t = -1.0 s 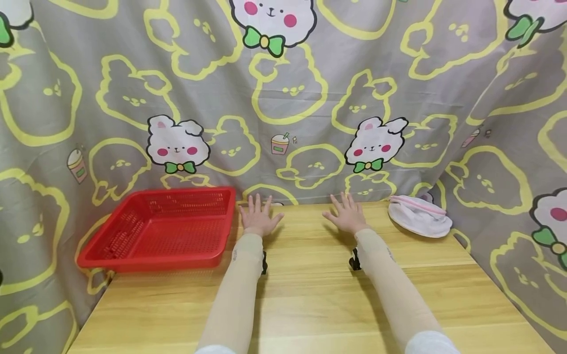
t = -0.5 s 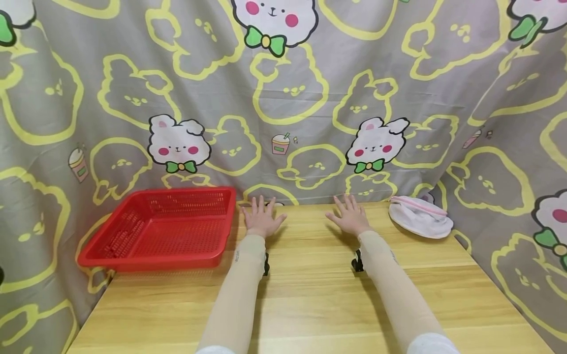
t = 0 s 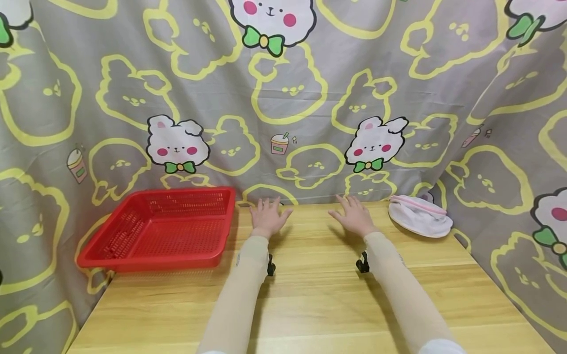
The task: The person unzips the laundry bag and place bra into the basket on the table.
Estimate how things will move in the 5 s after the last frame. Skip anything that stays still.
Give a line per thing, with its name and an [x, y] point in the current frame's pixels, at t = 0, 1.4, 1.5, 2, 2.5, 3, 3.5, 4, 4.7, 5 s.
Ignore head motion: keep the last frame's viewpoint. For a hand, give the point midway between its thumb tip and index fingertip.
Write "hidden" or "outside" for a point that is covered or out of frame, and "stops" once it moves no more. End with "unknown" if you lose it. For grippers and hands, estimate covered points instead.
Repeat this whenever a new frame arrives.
white mesh laundry bag with pink zipper: [420, 216] [420, 216] [420, 216] [420, 216] [418, 216] [415, 216] [408, 216] [399, 218] [390, 221] [387, 223]
left hand: [286, 203] [318, 198] [322, 199] [341, 201] [353, 202] [361, 203] [360, 208] [359, 211] [362, 217] [361, 219]
right hand: [336, 203] [408, 194] [416, 194] [448, 198] [450, 211] [441, 218] [432, 220] [426, 222] [415, 227] [412, 229]

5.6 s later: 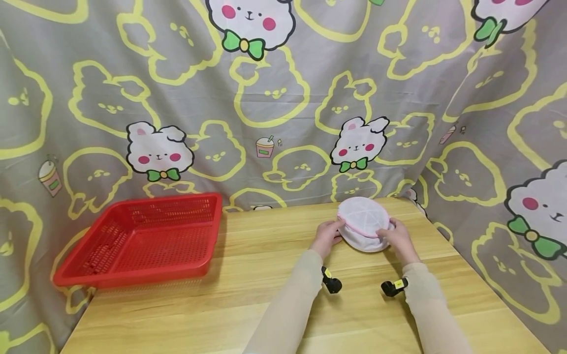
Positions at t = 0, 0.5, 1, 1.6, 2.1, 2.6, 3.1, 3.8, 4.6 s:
white mesh laundry bag with pink zipper: [365, 224] [348, 227] [328, 232] [312, 237] [302, 247] [300, 248] [300, 247] [297, 243] [297, 240]
left hand: [343, 223] [329, 228] [308, 232] [290, 236] [283, 246] [281, 249] [282, 247] [279, 245] [274, 242]
right hand: [389, 227] [371, 228] [349, 228] [332, 232] [320, 237] [320, 235] [328, 225] [318, 229] [284, 275]

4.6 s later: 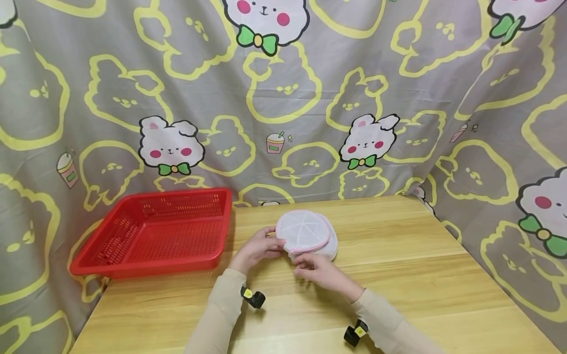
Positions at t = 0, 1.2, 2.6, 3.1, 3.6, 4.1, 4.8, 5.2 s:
right hand: [294, 269] [290, 267] [297, 266] [298, 265] [299, 264] [302, 263] [306, 258] [311, 255]

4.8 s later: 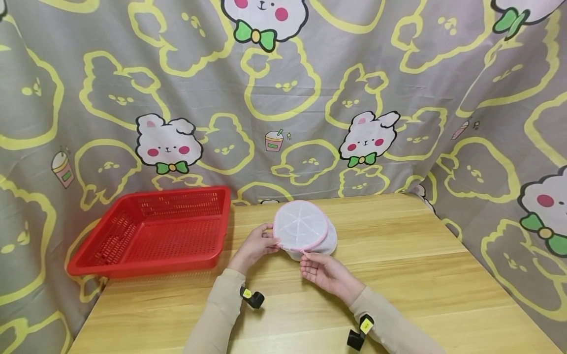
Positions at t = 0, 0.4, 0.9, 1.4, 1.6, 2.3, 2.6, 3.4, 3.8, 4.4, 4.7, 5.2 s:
right hand: [306, 258] [310, 254] [316, 249] [321, 246] [323, 244] [328, 240] [329, 238] [333, 236] [334, 236] [332, 241] [329, 245] [324, 250]

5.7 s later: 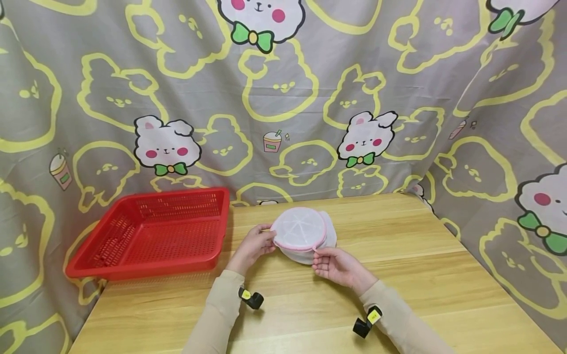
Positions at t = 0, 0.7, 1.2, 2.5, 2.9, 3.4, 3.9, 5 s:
right hand: [317, 255] [308, 262] [304, 261] [295, 257] [297, 256] [300, 253] [302, 252] [309, 248]

